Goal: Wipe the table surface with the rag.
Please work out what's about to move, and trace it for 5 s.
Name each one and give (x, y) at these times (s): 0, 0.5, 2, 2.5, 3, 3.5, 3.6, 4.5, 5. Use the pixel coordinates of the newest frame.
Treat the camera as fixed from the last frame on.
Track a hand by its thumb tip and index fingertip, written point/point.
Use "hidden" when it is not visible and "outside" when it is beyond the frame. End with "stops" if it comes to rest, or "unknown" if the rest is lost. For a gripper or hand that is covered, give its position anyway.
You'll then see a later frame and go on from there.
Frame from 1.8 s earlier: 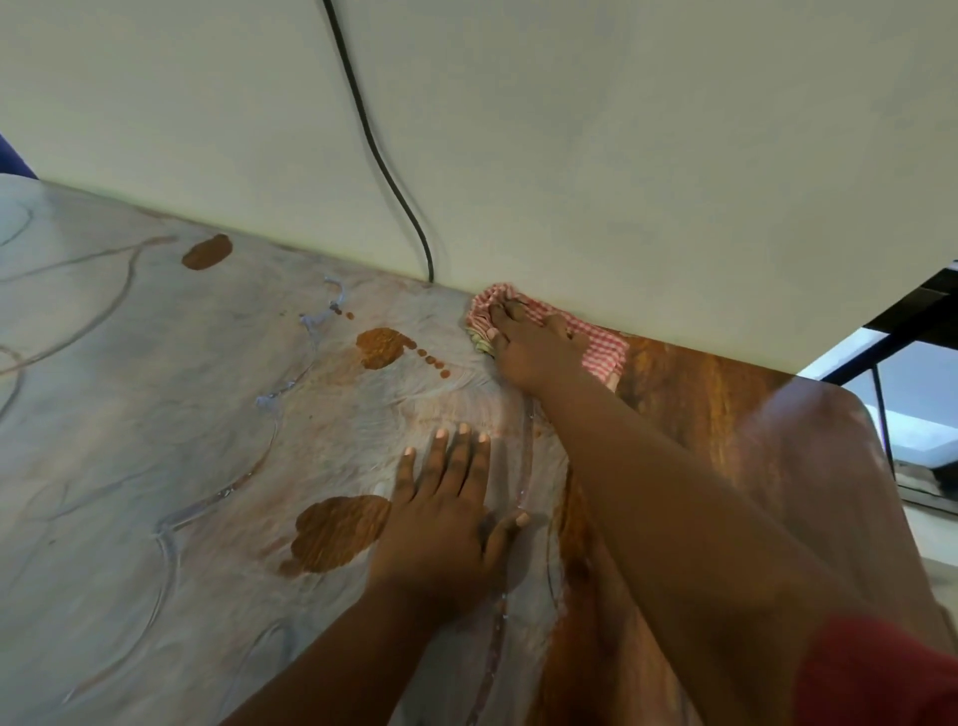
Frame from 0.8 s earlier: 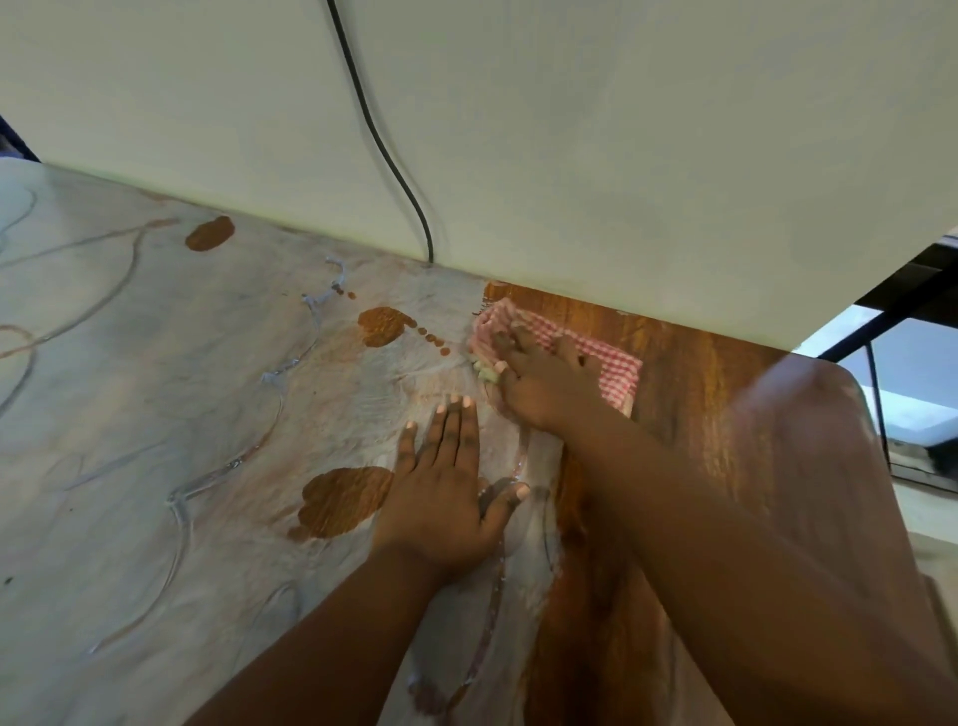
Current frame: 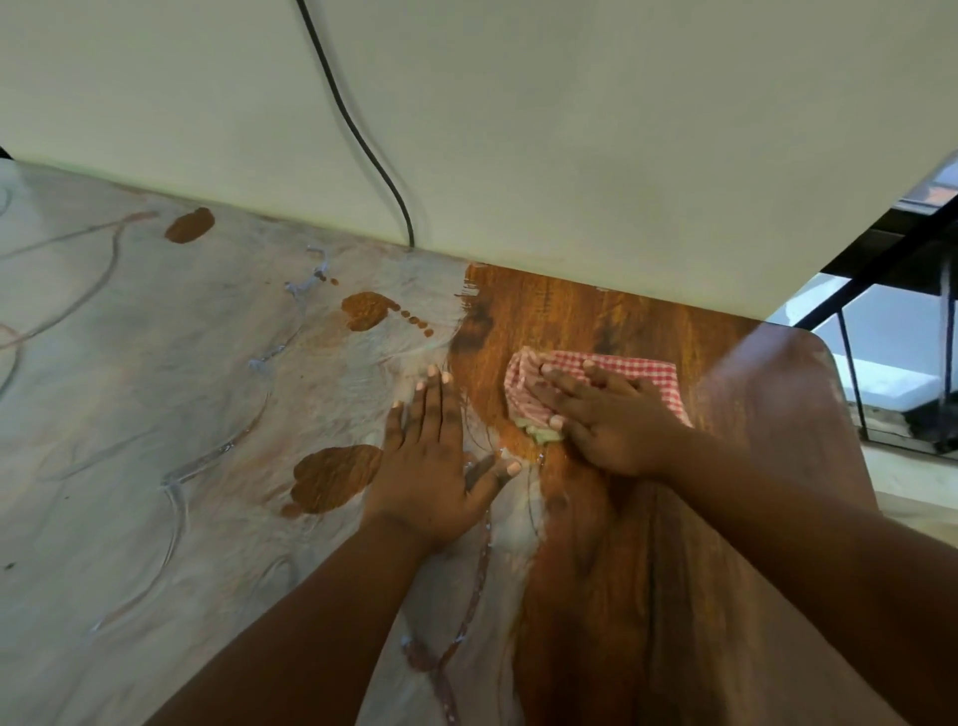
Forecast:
red and white checkered rag: (593, 392) (594, 401) (565, 593) (532, 710) (458, 705) outside outside outside outside
left hand: (511, 459)/(443, 376) (512, 463)/(449, 377) (451, 573)/(411, 472) (425, 568)/(392, 470) (250, 678)/(200, 570) (241, 685)/(194, 565) (239, 685)/(193, 565) (247, 674)/(199, 567) (253, 668)/(205, 564)
right hand: (556, 414)/(532, 372) (556, 421)/(529, 381) (514, 632)/(487, 550) outside/(442, 694) outside/(375, 689) outside/(372, 655) outside outside/(439, 694) outside

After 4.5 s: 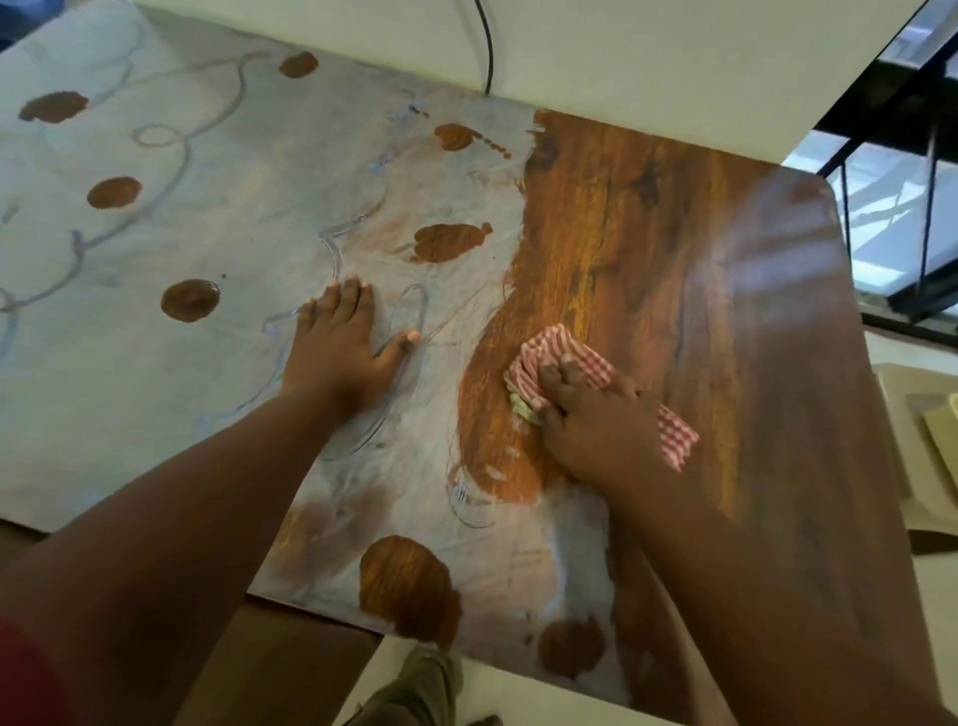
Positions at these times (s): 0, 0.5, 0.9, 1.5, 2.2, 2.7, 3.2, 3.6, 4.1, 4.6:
red and white checkered rag: (593, 395) (629, 518) (613, 661) (453, 585) (597, 575) (501, 548) (578, 503) (471, 525) (440, 539) (469, 484)
right hand: (539, 395)/(537, 353) (582, 529)/(566, 490) (550, 709)/(533, 650) (399, 620)/(376, 594) (545, 609)/(517, 554) (434, 591)/(423, 550) (526, 502)/(513, 466) (417, 522)/(411, 506) (379, 546)/(382, 539) (430, 506)/(423, 501)

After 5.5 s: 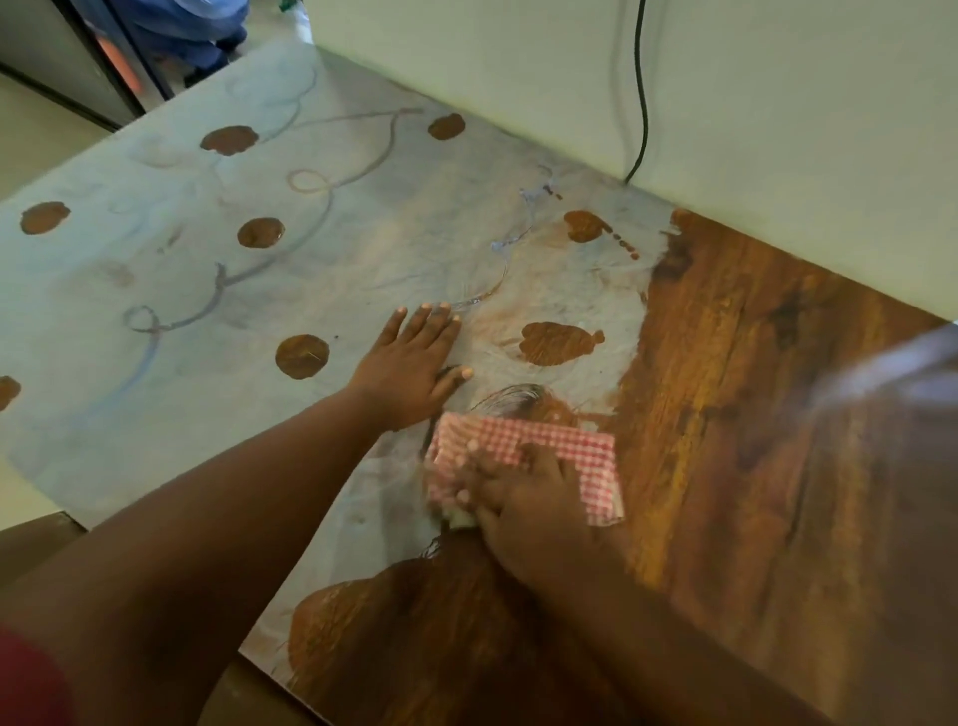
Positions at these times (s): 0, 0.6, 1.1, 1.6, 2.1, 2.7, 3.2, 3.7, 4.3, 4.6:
red and white checkered rag: (524, 469) (529, 414) (587, 388) (645, 370) (646, 348) (671, 301) (677, 318) (664, 233) (652, 216) (647, 211)
left hand: (468, 366)/(455, 311) (457, 344)/(455, 300) (458, 344)/(454, 300) (460, 344)/(453, 298) (460, 344)/(454, 296) (463, 346)/(455, 296) (477, 330)/(456, 317) (537, 251)/(508, 212) stops
right hand: (469, 490)/(455, 459) (478, 424)/(469, 404) (551, 394)/(549, 372) (606, 373)/(600, 348) (614, 360)/(603, 334) (631, 305)/(627, 283) (642, 331)/(629, 306) (634, 234)/(626, 218) (639, 203)/(636, 183) (624, 200)/(624, 189)

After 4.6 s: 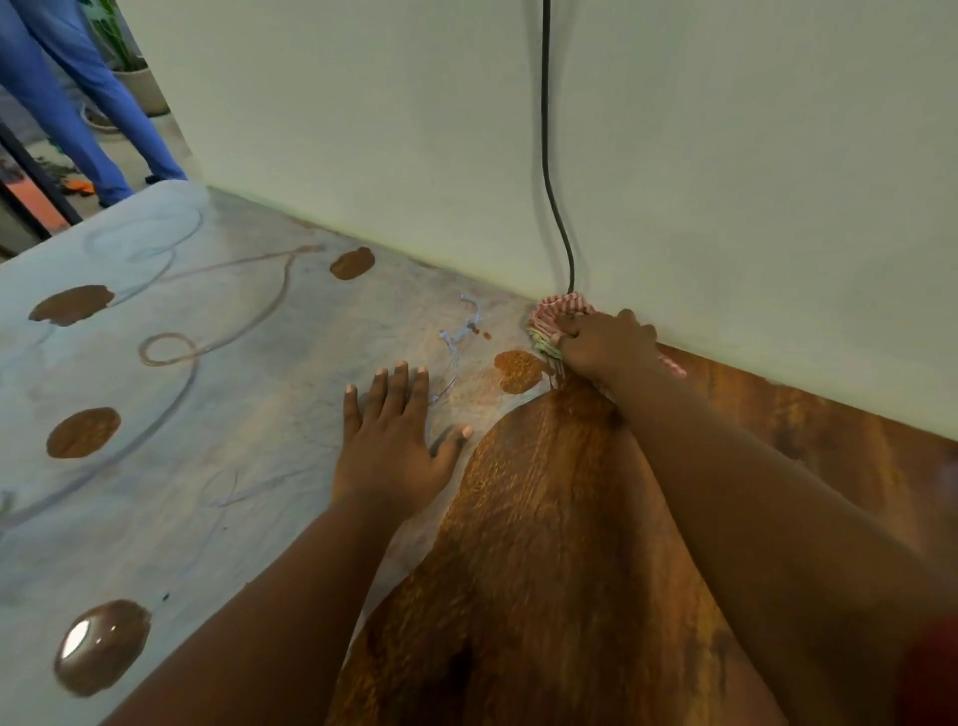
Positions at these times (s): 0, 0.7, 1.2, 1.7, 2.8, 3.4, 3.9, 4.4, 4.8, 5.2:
red and white checkered rag: (593, 341) (611, 345) (555, 338) (527, 321) (511, 328) (457, 290) (463, 292) (506, 330) (532, 441) (376, 669)
left hand: (463, 423)/(418, 361) (463, 423)/(416, 359) (465, 421)/(414, 358) (460, 417)/(405, 355) (466, 421)/(406, 359) (463, 417)/(400, 353) (461, 415)/(398, 354) (462, 413)/(402, 353) (356, 467)/(322, 393) (246, 622)/(221, 497)
right hand: (565, 333)/(563, 317) (580, 350)/(569, 325) (516, 345)/(505, 315) (513, 311)/(509, 295) (480, 336)/(474, 314) (440, 290)/(439, 272) (453, 292)/(448, 275) (470, 335)/(465, 311) (510, 432)/(493, 399) outside/(274, 656)

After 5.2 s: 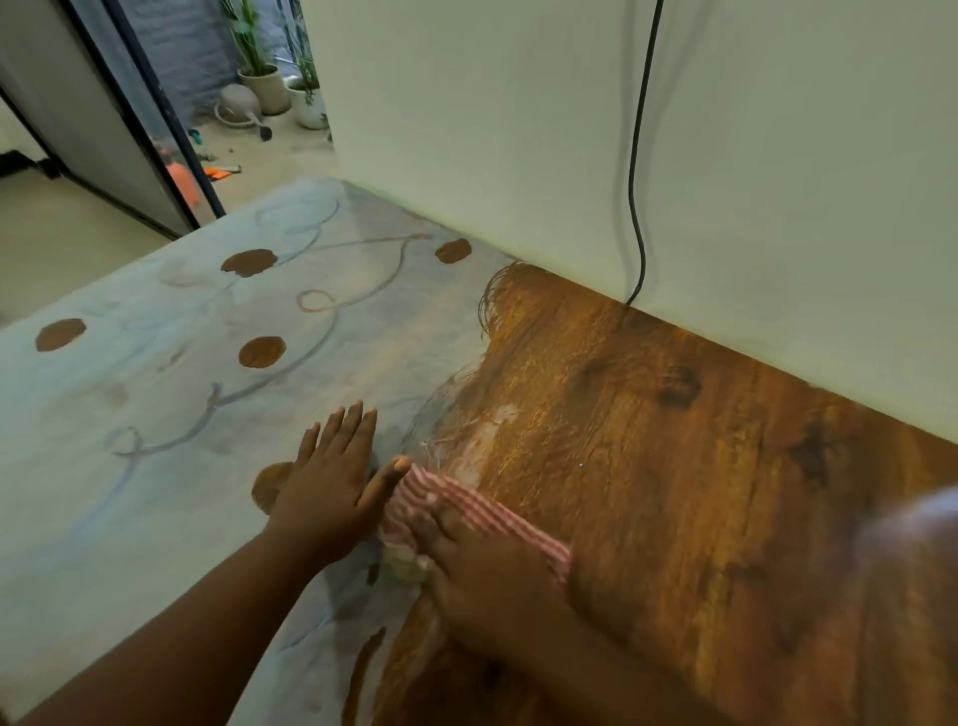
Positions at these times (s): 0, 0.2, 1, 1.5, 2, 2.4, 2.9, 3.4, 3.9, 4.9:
red and white checkered rag: (470, 527) (557, 507) (625, 474) (495, 657) outside outside outside outside outside outside
left hand: (401, 464)/(370, 398) (370, 512)/(339, 431) (379, 610)/(352, 538) (271, 614)/(286, 492) (157, 659)/(237, 516) (180, 702)/(274, 564) outside/(188, 557) (77, 672)/(210, 532) (175, 593)/(239, 514) (185, 552)/(246, 499)
right hand: (417, 552)/(401, 507) (520, 507)/(507, 459) (589, 450)/(605, 419) (459, 656)/(458, 577) outside outside/(202, 721) outside outside outside outside/(175, 704)

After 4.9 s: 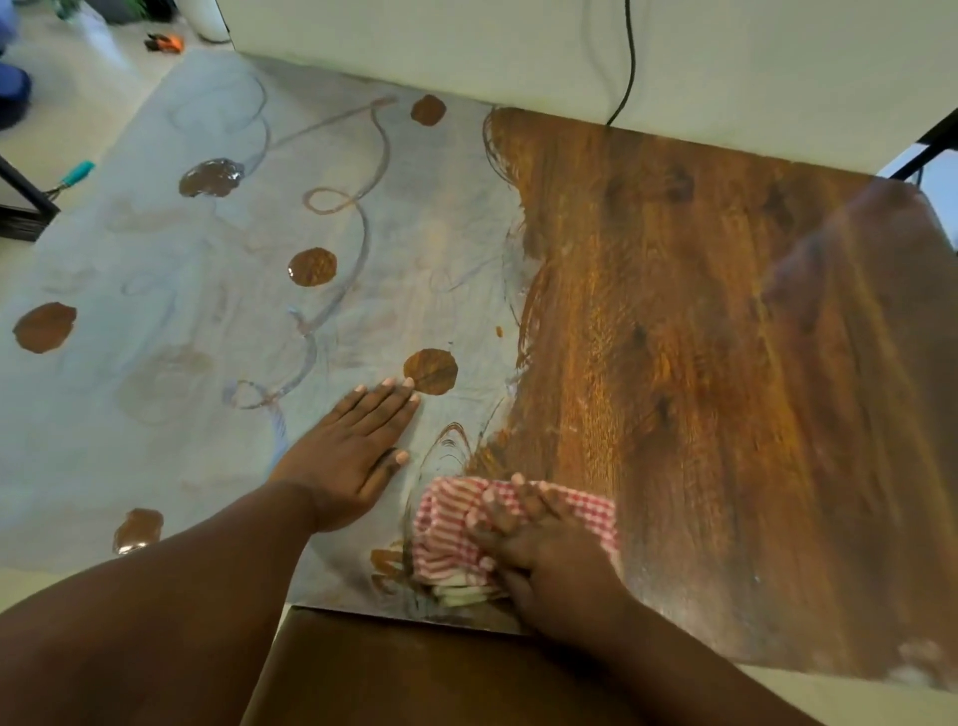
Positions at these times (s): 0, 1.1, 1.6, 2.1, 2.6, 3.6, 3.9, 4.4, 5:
red and white checkered rag: (512, 539) (485, 518) (587, 564) (464, 583) (482, 351) (486, 440) (456, 419) (466, 376) (469, 393)
left hand: (403, 445)/(412, 392) (402, 443)/(415, 392) (403, 441)/(414, 389) (404, 442)/(414, 391) (404, 442)/(415, 389) (424, 467)/(391, 366) (426, 476)/(393, 371) (424, 469)/(391, 369) (410, 466)/(397, 378)
right hand: (488, 575)/(465, 543) (462, 553)/(446, 522) (591, 589)/(547, 543) (436, 626)/(433, 610) (449, 349)/(451, 319) (475, 468)/(463, 445) (413, 446)/(409, 404) (427, 392)/(453, 374) (411, 376)/(457, 387)

